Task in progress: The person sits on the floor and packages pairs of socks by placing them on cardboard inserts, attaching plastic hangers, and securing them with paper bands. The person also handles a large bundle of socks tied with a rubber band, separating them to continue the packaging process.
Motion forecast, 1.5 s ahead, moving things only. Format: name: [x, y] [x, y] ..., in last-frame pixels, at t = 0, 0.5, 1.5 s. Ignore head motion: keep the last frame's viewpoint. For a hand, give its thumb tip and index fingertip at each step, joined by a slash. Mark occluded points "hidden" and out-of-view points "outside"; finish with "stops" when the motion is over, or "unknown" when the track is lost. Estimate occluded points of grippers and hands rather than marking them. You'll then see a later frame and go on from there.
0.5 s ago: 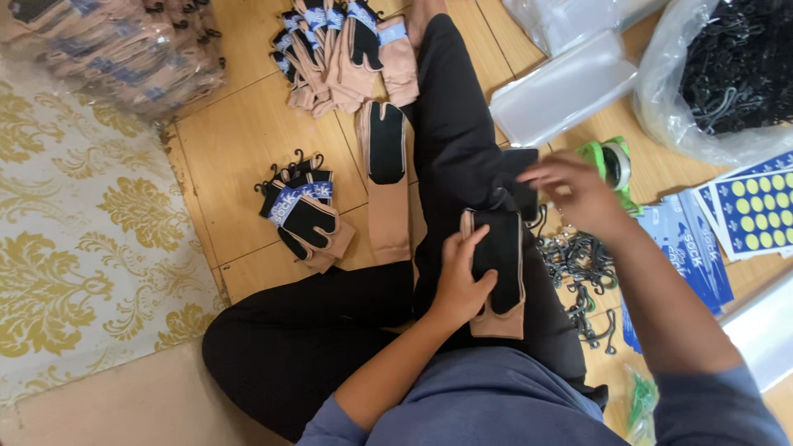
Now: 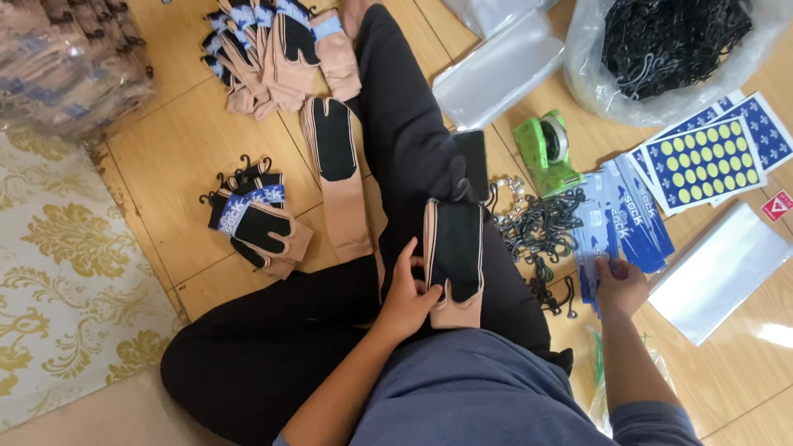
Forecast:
blue paper sock band: [602, 258] [613, 227] [451, 236]
left hand: [438, 284]/[414, 239] [416, 270]/[396, 236] [434, 232]/[423, 220]
right hand: [601, 257]/[609, 264] [602, 232]/[608, 237] [465, 239]/[462, 218]

